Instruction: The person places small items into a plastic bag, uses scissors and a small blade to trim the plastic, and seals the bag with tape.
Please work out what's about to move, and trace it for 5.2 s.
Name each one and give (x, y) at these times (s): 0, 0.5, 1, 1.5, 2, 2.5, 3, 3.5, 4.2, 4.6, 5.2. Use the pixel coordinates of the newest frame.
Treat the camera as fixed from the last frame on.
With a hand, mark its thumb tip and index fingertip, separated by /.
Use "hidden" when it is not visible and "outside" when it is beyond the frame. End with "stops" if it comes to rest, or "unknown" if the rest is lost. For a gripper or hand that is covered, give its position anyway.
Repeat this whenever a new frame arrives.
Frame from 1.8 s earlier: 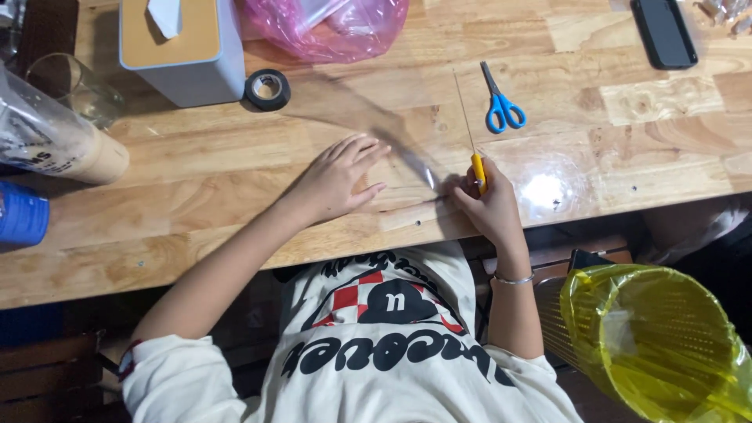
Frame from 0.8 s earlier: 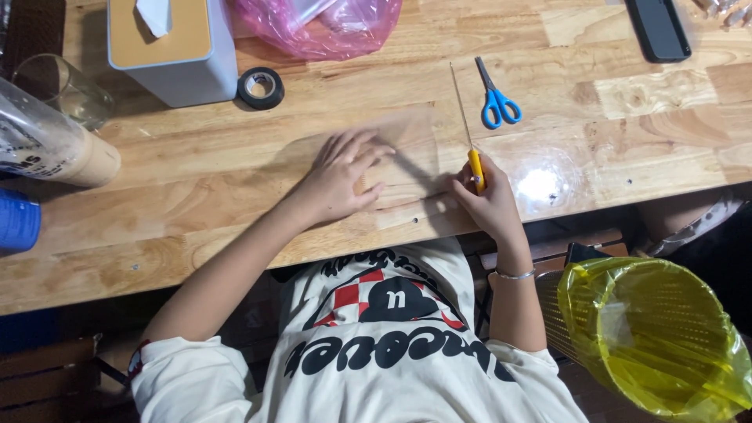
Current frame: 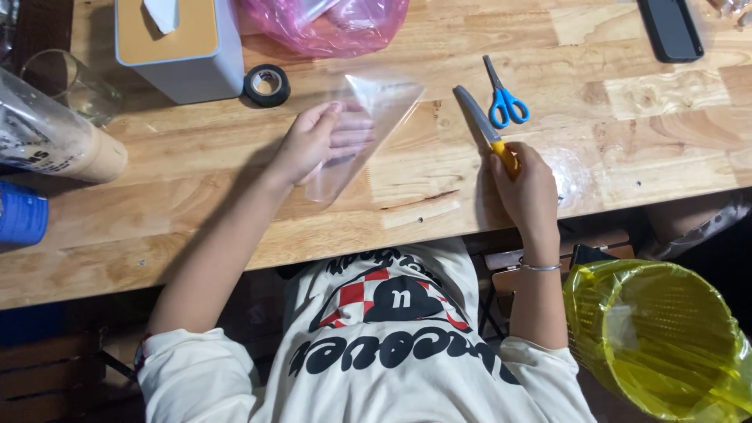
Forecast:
yellow-handled knife: (492, 137) (478, 131) stops
clear plastic sheet: (367, 123) (383, 107) (364, 110) (354, 116) (359, 115) (372, 113) (357, 122) stops
white tissue: (161, 13) (163, 0) (287, 69) (397, 130) (403, 201) (354, 176) (442, 114) (455, 124) (430, 151) (379, 139) (314, 257)
left hand: (337, 104)/(358, 103) (334, 148)/(335, 117) (342, 111)/(359, 113) (332, 108)/(353, 112) (333, 108)/(353, 113) (348, 116)/(363, 116) stops
right hand: (490, 157)/(503, 146) (175, 27)/outside unknown

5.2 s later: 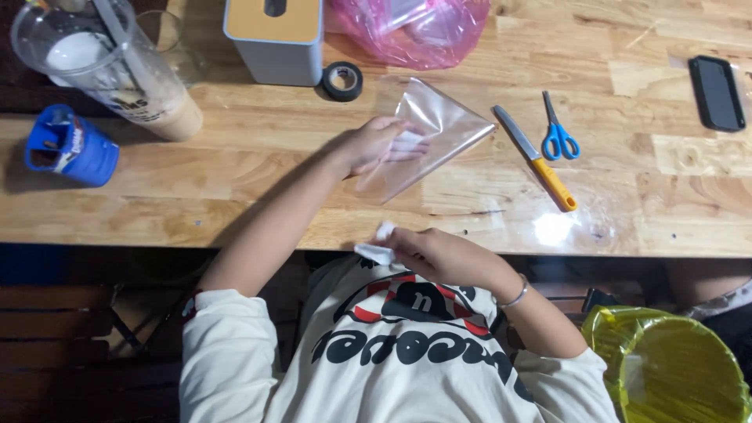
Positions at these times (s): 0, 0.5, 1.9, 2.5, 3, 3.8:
yellow-handled knife: (535, 159) (535, 159) (556, 277) (545, 263) (516, 252) (491, 255)
clear plastic sheet: (425, 132) (437, 126) (438, 143) (444, 145) stops
white tissue: (378, 244) (232, 93) (243, 79) stops
left hand: (410, 122)/(422, 130) (413, 134)/(421, 131) (470, 215)/(467, 207) (490, 229)/(474, 211) (503, 157)/(496, 107) (499, 192)/(499, 125)
right hand: (395, 253)/(390, 250) (280, 121)/(263, 69) (577, 304)/(569, 287) (559, 285)/(555, 267) (524, 274)/(529, 259) (501, 284)/(502, 261)

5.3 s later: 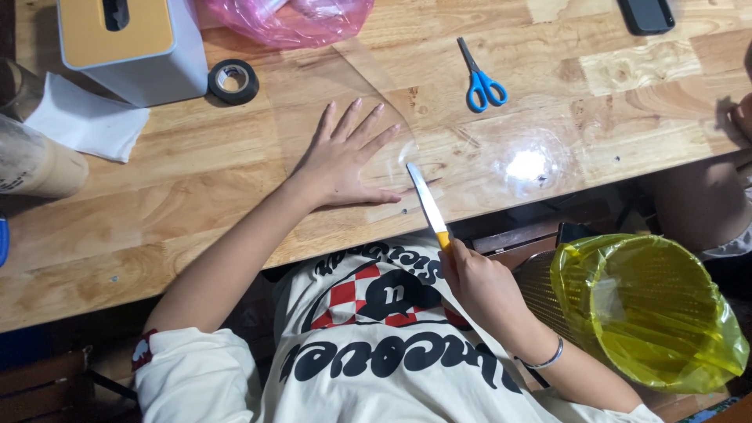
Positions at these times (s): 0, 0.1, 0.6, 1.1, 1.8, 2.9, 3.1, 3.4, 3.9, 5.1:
yellow-handled knife: (441, 231) (441, 231) (444, 234) (444, 233) (435, 220) (431, 209) (430, 205) (427, 194) (425, 184) (431, 181)
right hand: (444, 266)/(450, 249) (445, 266)/(451, 250) (447, 269)/(453, 253) (448, 267)/(452, 244) (443, 254)/(446, 233) (434, 243)/(438, 226) (432, 238)/(437, 223) (429, 225)/(436, 213) (426, 212)/(436, 199) (434, 205)/(446, 204)

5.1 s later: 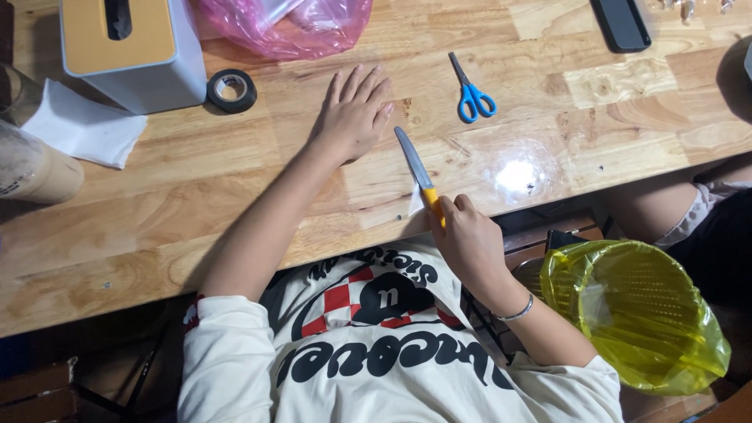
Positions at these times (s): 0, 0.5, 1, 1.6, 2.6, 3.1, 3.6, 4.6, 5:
yellow-handled knife: (428, 187) (428, 186) (419, 167) (410, 139) (409, 77) (414, 53) stops
clear plastic sheet: (347, 135) (348, 135) (346, 136) (345, 137) (350, 139) (352, 139) (355, 139) (372, 42) (364, 99)
left hand: (392, 104)/(390, 76) (392, 103)/(390, 77) (397, 108)/(389, 77) (400, 110)/(386, 71) (388, 106)/(381, 70) (375, 107)/(376, 66) (370, 112)/(376, 63) (359, 71)/(274, 9) (338, 65)/(340, 51)
right hand: (431, 211)/(442, 210) (431, 210)/(441, 204) (421, 188)/(433, 192) (412, 158)/(426, 173) (413, 99)/(418, 109) (390, 113)/(404, 108) (390, 112)/(401, 111) (416, 58)/(411, 45) (415, 81)/(411, 49)

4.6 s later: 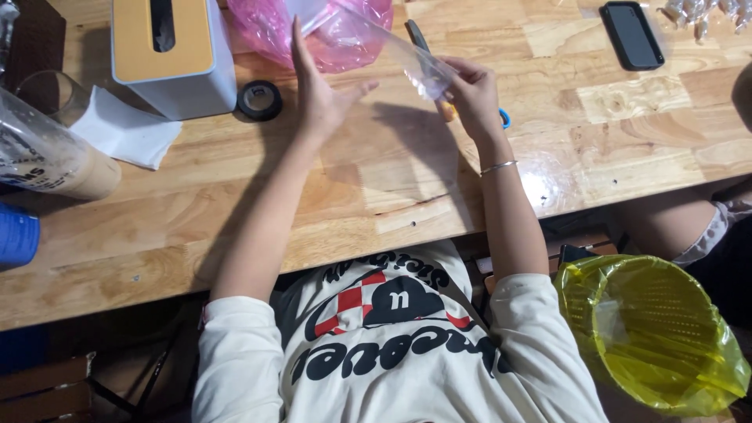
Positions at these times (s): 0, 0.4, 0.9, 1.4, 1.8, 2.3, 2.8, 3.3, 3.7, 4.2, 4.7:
yellow-handled knife: (430, 68) (430, 68) (430, 68) (430, 68) (430, 68) (430, 68) (430, 68) (430, 68) (434, 68) (439, 69) (302, 23)
clear plastic sheet: (394, 56) (384, 109) (389, 109) (394, 119) (399, 160) outside outside hidden hidden hidden hidden
pink plastic bag: (311, 26) (311, 26) (311, 26) (311, 26) (311, 26) (326, 14) outside outside outside outside outside
left hand: (379, 83)/(304, 25) (361, 76)/(363, 64) (324, 52)/(355, 56) (361, 87)/(362, 66) (389, 115)/(395, 85) outside outside outside outside (262, 17)/outside (272, 32)/outside
right hand: (435, 72)/(429, 60) (433, 93)/(431, 63) (445, 72)/(444, 65) (449, 82)/(447, 72) (414, 137)/(405, 129) outside (305, 37)/(287, 18) (297, 47)/(287, 2) (393, 18)/outside (444, 80)/(461, 86) (341, 25)/outside

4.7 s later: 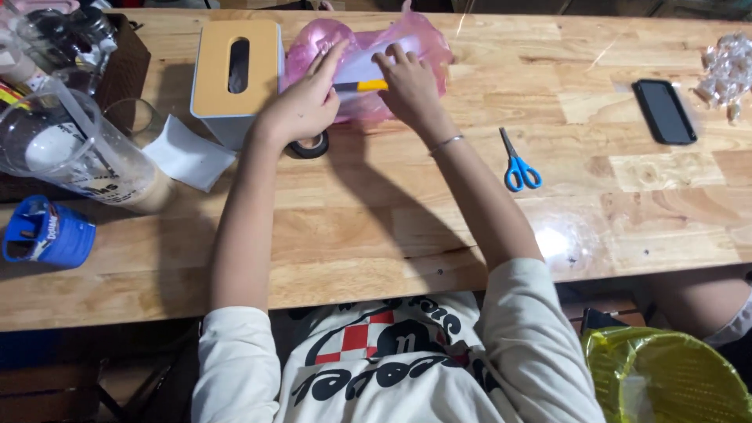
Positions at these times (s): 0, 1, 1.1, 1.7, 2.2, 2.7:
blue-handled scissors: (516, 162) (427, 140) (402, 121) (375, 115) stops
pink plastic bag: (364, 68) (363, 75) (360, 75) (364, 74) (376, 80) (377, 78)
black tape roll: (309, 143) (309, 143) (309, 143) (309, 143) (339, 148) (368, 153)
left hand: (330, 92)/(343, 36) (330, 92)/(340, 35) (330, 91)/(339, 31) (343, 95)/(346, 27) (412, 51)/(410, 47) (367, 164)/(365, 152)
right hand: (387, 85)/(379, 61) (403, 121)/(411, 132) (383, 113)/(400, 122) (435, 95)/(437, 51) (389, 78)/(407, 52) (430, 75)/(445, 42)

